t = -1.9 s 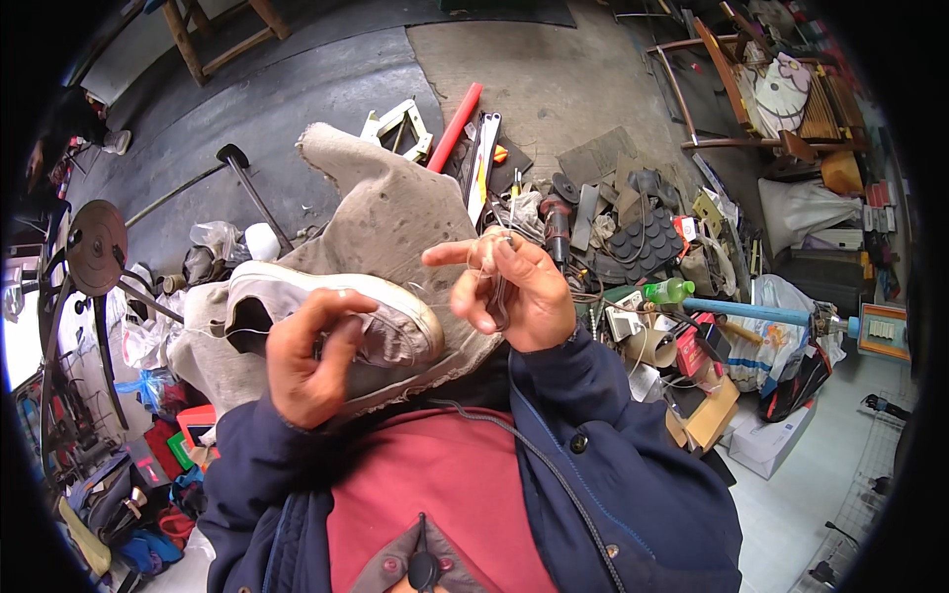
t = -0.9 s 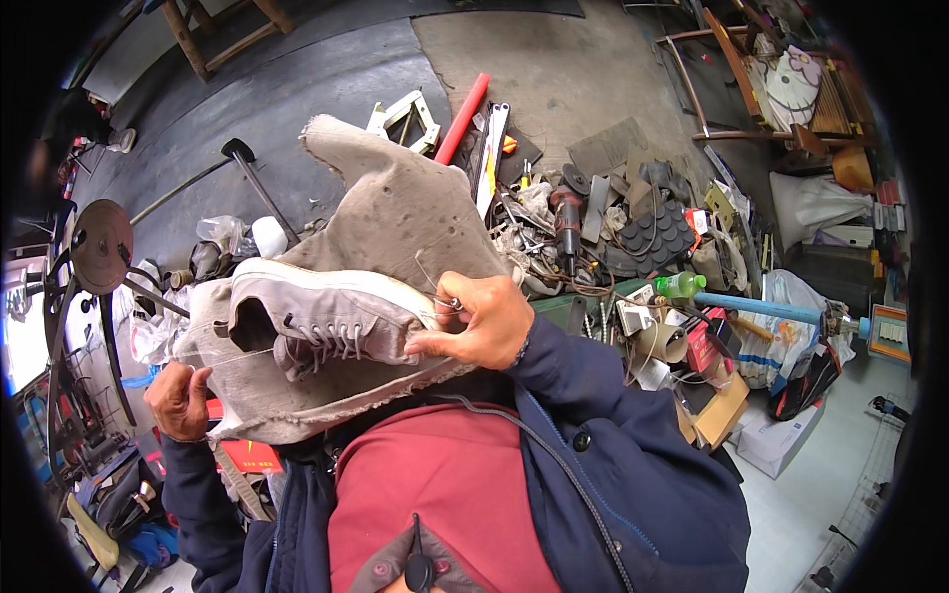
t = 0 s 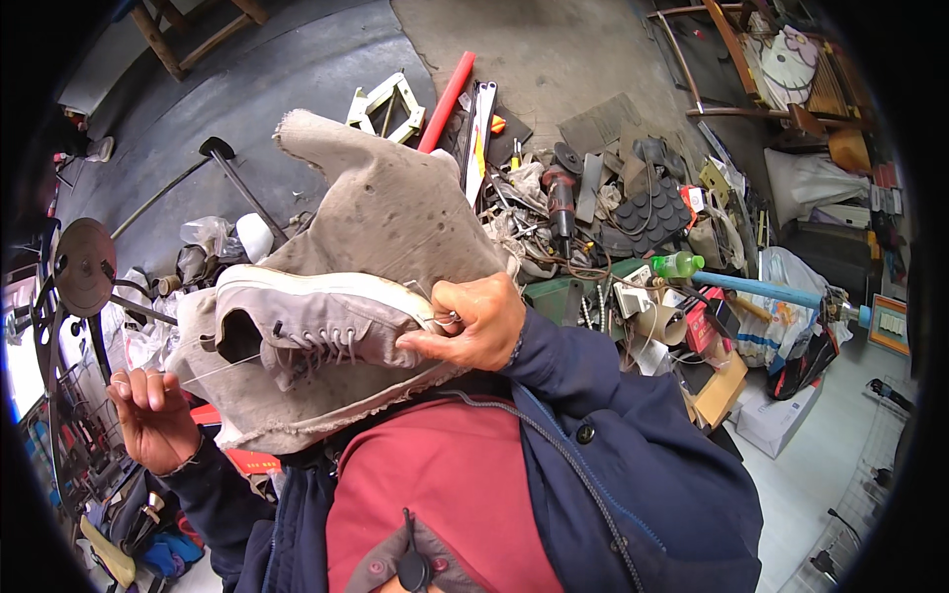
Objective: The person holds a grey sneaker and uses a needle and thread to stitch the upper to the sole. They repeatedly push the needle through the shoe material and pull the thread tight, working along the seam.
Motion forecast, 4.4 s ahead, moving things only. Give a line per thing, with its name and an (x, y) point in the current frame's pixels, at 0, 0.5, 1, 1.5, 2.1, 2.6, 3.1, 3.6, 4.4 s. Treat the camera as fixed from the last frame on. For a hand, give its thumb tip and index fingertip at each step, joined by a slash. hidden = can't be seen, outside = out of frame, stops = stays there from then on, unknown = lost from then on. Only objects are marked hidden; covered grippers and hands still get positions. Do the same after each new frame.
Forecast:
stitching awl needle: (446, 317) (448, 319) (452, 310) (456, 310) (457, 312) (452, 306) (558, 214) (463, 335) hidden
white sewing thread: (222, 369) (209, 371) (208, 369) (280, 359) (421, 305) (420, 306) (467, 282) (459, 285) (459, 285)
left hand: (109, 388)/(128, 396) (150, 364)/(165, 383) (115, 377)/(126, 369) (275, 371)/(259, 334) (329, 380)/(339, 331) (333, 374)/(364, 307) (319, 355)/(349, 309) (311, 359)/(341, 304) (331, 371)/(366, 296)
right hand: (407, 346)/(460, 325) (412, 338)/(459, 323) (429, 336)/(458, 319) (442, 338)/(455, 314) (443, 336)/(455, 313) (440, 323)/(447, 307) (548, 215)/(556, 209) (474, 349)/(437, 309) (472, 331)/(438, 312)

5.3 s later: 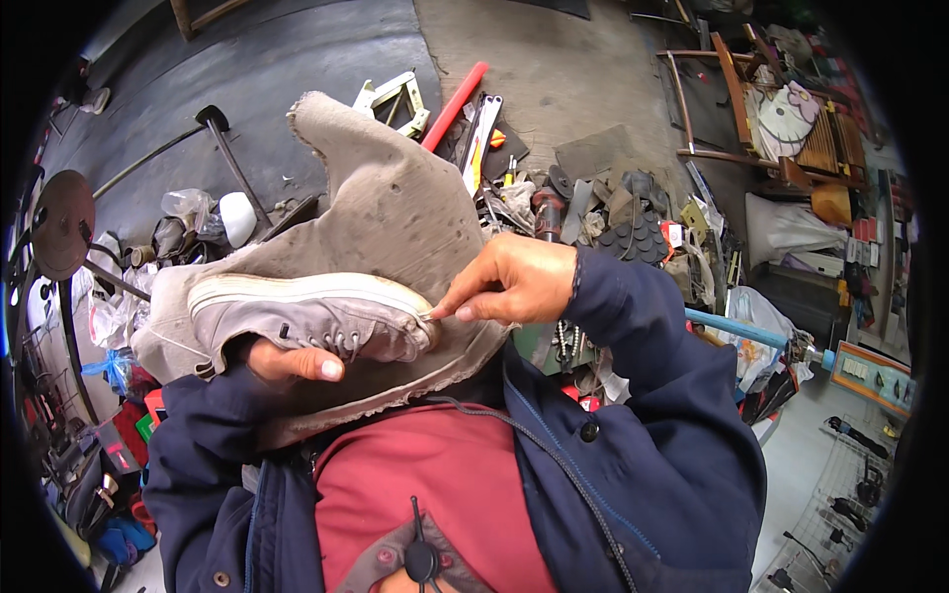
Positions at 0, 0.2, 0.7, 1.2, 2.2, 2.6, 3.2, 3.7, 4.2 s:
stitching awl needle: hidden hidden hidden hidden (453, 306) (457, 305) (482, 306) (459, 313) (491, 293)
left hand: (339, 374)/(373, 311) (358, 382)/(405, 318) (358, 391)/(407, 326) (354, 368)/(394, 310) (222, 385)/(227, 391) (273, 345)/(280, 331) (358, 344)/(385, 321) (357, 337)/(382, 314) (339, 332)/(372, 312)
right hand: (463, 316)/(436, 312) (468, 329)/(440, 322) (457, 346)/(458, 341) (448, 335)/(442, 326) (456, 316)/(442, 305) (455, 322)/(443, 309) (463, 319)/(458, 304) (454, 329)/(456, 307) (470, 323)/(520, 287)

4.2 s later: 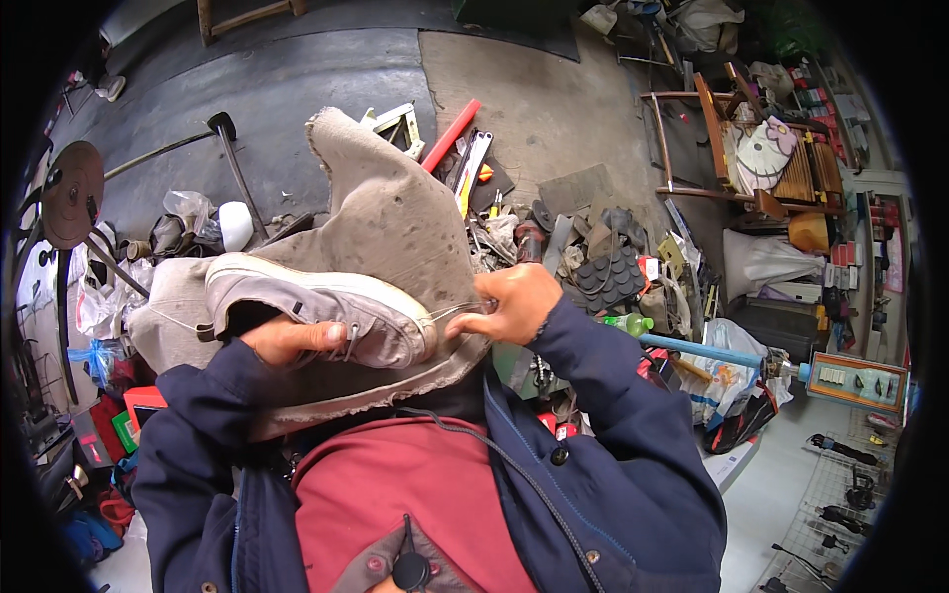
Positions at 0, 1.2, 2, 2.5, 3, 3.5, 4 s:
grey sneaker with white sole: (323, 308) (353, 315) (339, 323) (343, 325) (353, 320) stops
stitching awl needle: (474, 307) (481, 326) (475, 314) (470, 311) (510, 318) (465, 339) (568, 297)
white sewing thread: (442, 311) (455, 313) (438, 316) (222, 334) (454, 319) (437, 317) (433, 307)
left hand: (334, 328)/(363, 317) (340, 337)/(384, 309) (325, 333)/(346, 308) (150, 339)/(139, 375) (347, 370)/(353, 345) (415, 361)/(420, 351) (397, 325)/(393, 323)
right hand: (454, 334)/(502, 302) (447, 340)/(468, 336) (434, 343)/(464, 329) (430, 341)/(461, 317) (480, 329)/(492, 323) (471, 350)/(453, 337) (590, 273)/(571, 263)

